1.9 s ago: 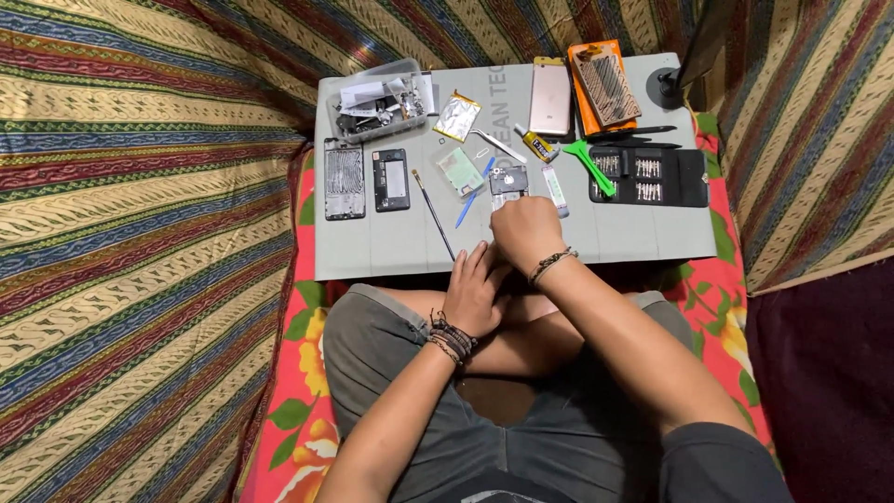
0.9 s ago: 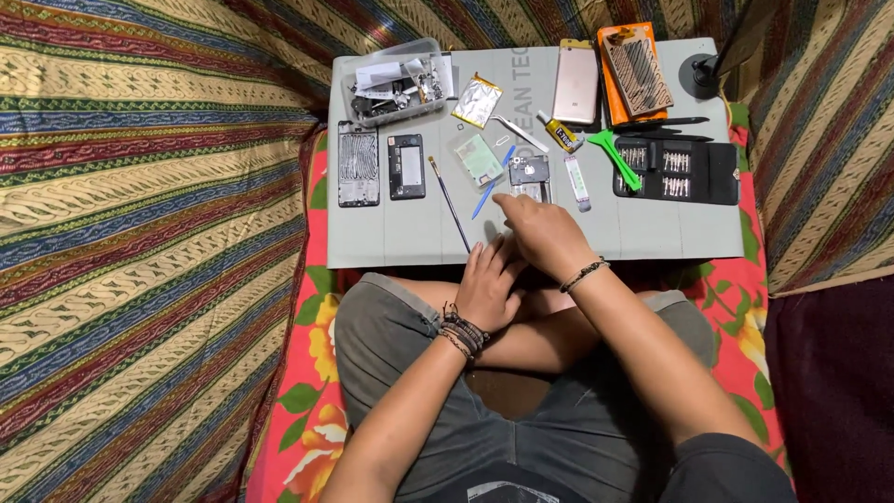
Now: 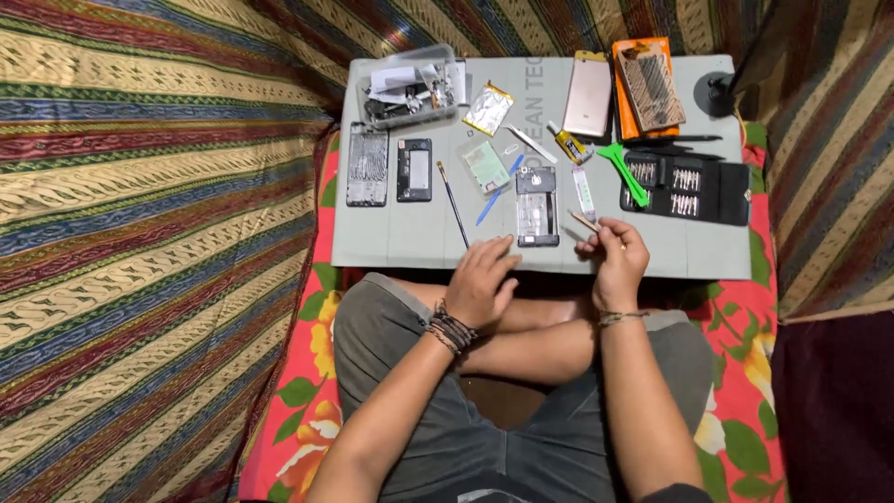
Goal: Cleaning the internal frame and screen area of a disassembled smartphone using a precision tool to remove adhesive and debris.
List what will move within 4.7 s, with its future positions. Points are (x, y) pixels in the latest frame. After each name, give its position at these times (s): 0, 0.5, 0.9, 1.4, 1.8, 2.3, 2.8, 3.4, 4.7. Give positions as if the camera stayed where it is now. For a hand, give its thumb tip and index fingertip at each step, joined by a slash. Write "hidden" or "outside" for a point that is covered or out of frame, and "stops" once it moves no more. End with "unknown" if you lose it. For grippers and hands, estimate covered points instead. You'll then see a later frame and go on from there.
precision screwdriver with gold cap: (594, 228) (590, 230) (591, 231) (590, 232) (588, 232) (586, 232) (587, 234) (561, 241) (553, 238)
left hand: (515, 278)/(521, 254) (464, 185)/(469, 178) (466, 188)/(468, 171) (473, 180)/(471, 176) (476, 178)/(469, 180) (468, 171)/(470, 161) (505, 186)/(504, 184) (513, 213)/(517, 211) (517, 216)/(523, 212)
right hand: (607, 228)/(604, 221) (599, 229)/(597, 222) (599, 228)/(597, 222) (598, 229)/(595, 223) (596, 229)/(594, 223) (594, 230)/(591, 224) (592, 234)/(590, 227) (566, 246)/(562, 232) (563, 249)/(557, 231)

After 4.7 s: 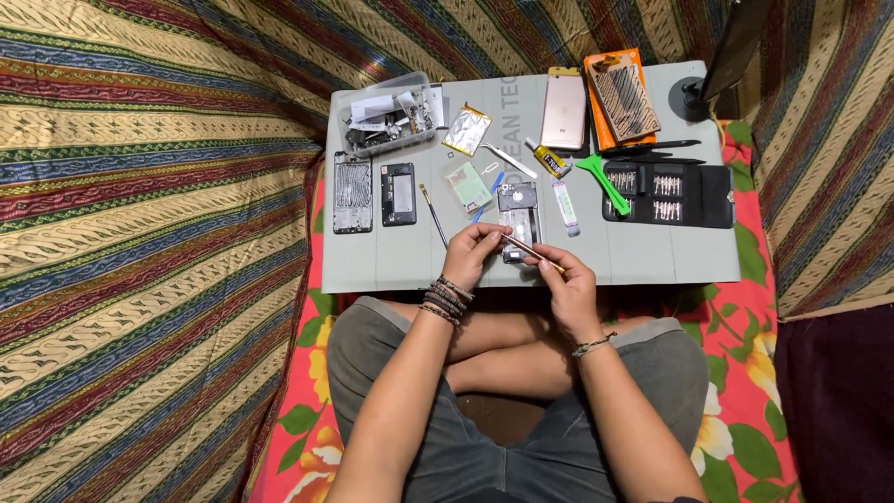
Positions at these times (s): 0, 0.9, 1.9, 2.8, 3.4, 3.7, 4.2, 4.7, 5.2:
precision screwdriver with gold cap: (532, 253) (534, 255) (548, 258) (553, 260) (530, 255) hidden hidden hidden hidden
left hand: (497, 232)/(504, 227) (496, 233)/(503, 229) (511, 245)/(515, 242) (518, 259)/(525, 252) (515, 259)/(525, 255) stops
right hand: (542, 263)/(536, 246) (542, 264)/(536, 246) (547, 260)/(551, 248) (561, 263)/(556, 250) (543, 263)/(534, 250) (544, 255)/(533, 248) (540, 254)/(538, 247) (544, 256)/(537, 249) (538, 250)/(532, 248)

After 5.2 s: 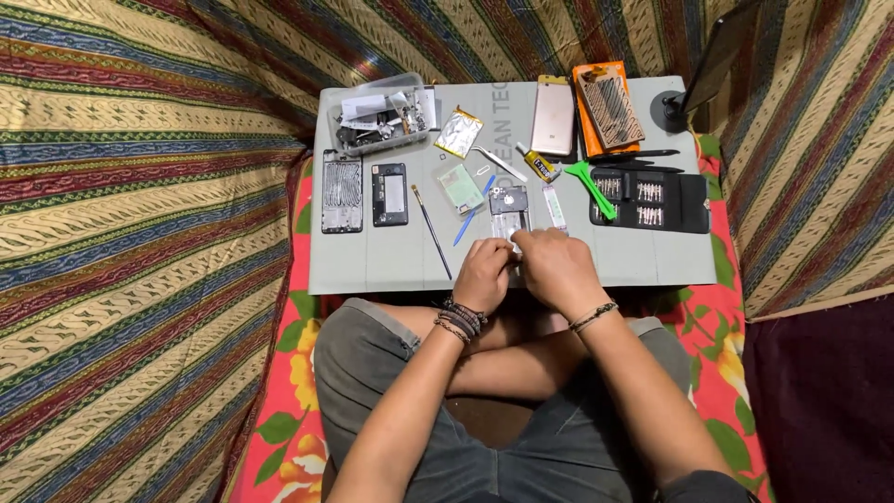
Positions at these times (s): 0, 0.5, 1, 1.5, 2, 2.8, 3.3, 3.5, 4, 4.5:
precision screwdriver with gold cap: hidden hidden hidden hidden hidden (518, 248) (642, 196) (652, 160) (648, 155) (650, 173)
right hand: (532, 253)/(526, 251) (534, 250)/(529, 249) (529, 251)/(523, 251) (539, 246)/(538, 249) (533, 244)/(531, 250) (534, 258)/(524, 248) (674, 148)/(687, 132) (682, 120)/(712, 92) (674, 121)/(710, 87) (683, 127)/(707, 106)

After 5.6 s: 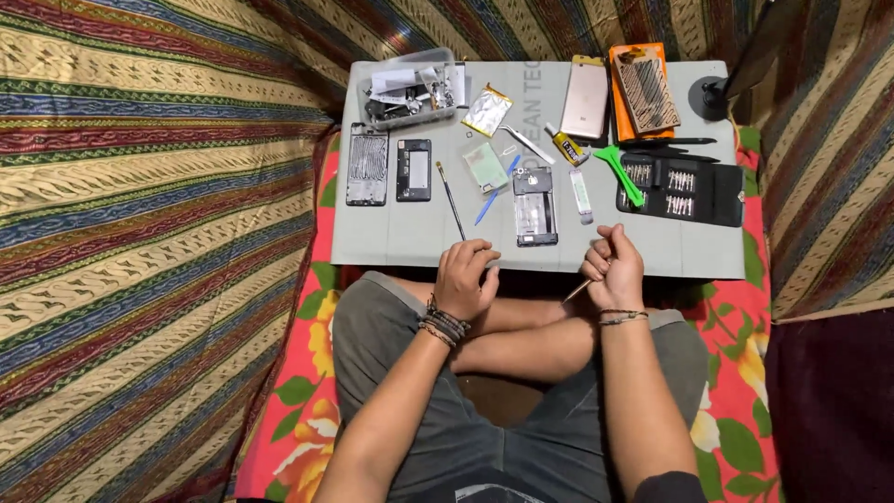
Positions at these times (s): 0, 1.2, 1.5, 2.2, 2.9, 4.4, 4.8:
precision screwdriver with gold cap: (583, 286) (606, 249) (607, 250) (608, 250) (610, 251) (612, 252) (616, 259)
left hand: (496, 267)/(498, 256) (478, 183)/(475, 182) (479, 183)/(476, 185) (477, 189)/(474, 189) (478, 186)/(472, 185) (501, 170)/(498, 175) (515, 195)/(519, 197)
right hand: (624, 225)/(604, 231) (605, 228)/(582, 230) (605, 227)/(582, 230) (605, 226)/(583, 230) (606, 226)/(584, 229) (608, 227)/(584, 230) (615, 227)/(580, 227)

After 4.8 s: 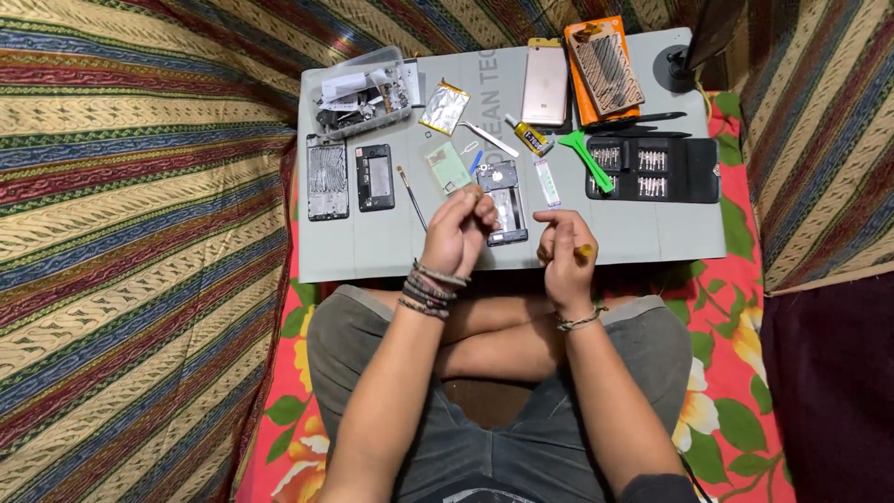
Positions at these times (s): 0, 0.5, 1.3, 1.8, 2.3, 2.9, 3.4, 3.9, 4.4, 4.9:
precision screwdriver with gold cap: (577, 250) (497, 294) (510, 319) (541, 290) (525, 287) (506, 313) (506, 330) (521, 309) (521, 305) (565, 248)
left hand: (469, 194)/(474, 196) (463, 251)/(469, 257) (455, 276)/(457, 283) (441, 261)/(450, 272) (452, 257)/(458, 258) (447, 272)/(452, 271) (455, 295)/(458, 292) (469, 301)/(469, 290) (479, 298)/(480, 293) (501, 258)/(494, 231)
right hand: (571, 218)/(539, 219) (475, 273)/(463, 255) (480, 305)/(466, 280) (548, 277)/(524, 266) (534, 282)/(519, 272) (503, 320)/(502, 298) (502, 342)/(498, 318) (532, 313)/(514, 296) (534, 305)/(509, 290) (566, 243)/(559, 239)

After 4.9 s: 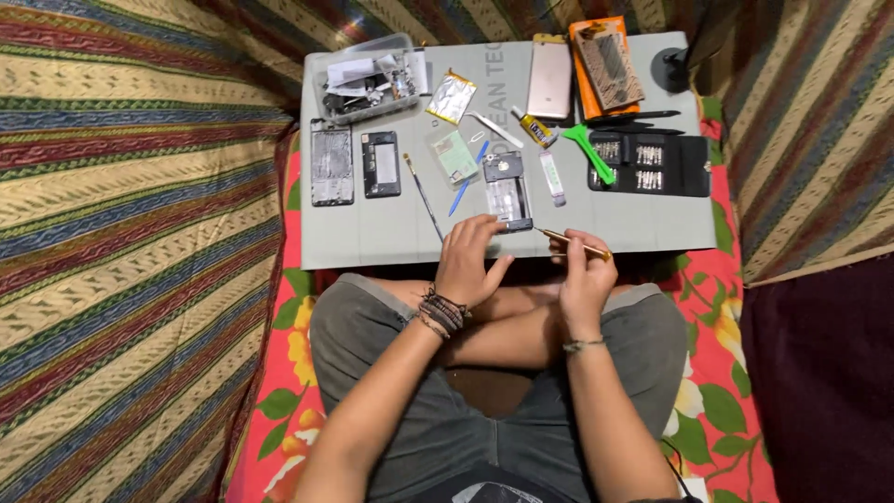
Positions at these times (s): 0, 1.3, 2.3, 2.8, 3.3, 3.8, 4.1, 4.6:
precision screwdriver with gold cap: (576, 243) (565, 222) (575, 226) (565, 226) (567, 227) (558, 232) (560, 233) (551, 242)
left hand: (511, 253)/(505, 225) (510, 277)/(519, 237) (520, 224)/(526, 212) (525, 224)/(530, 218) (524, 223)/(527, 220) (521, 218)/(523, 216) (519, 210)/(524, 208) (511, 228)/(512, 224)
right hand: (577, 238)/(569, 234) (560, 222)/(555, 215) (574, 222)/(569, 217) (566, 224)/(560, 220) (567, 224)/(561, 220) (559, 231)/(562, 229) (565, 233)/(563, 228) (559, 240)/(557, 235)

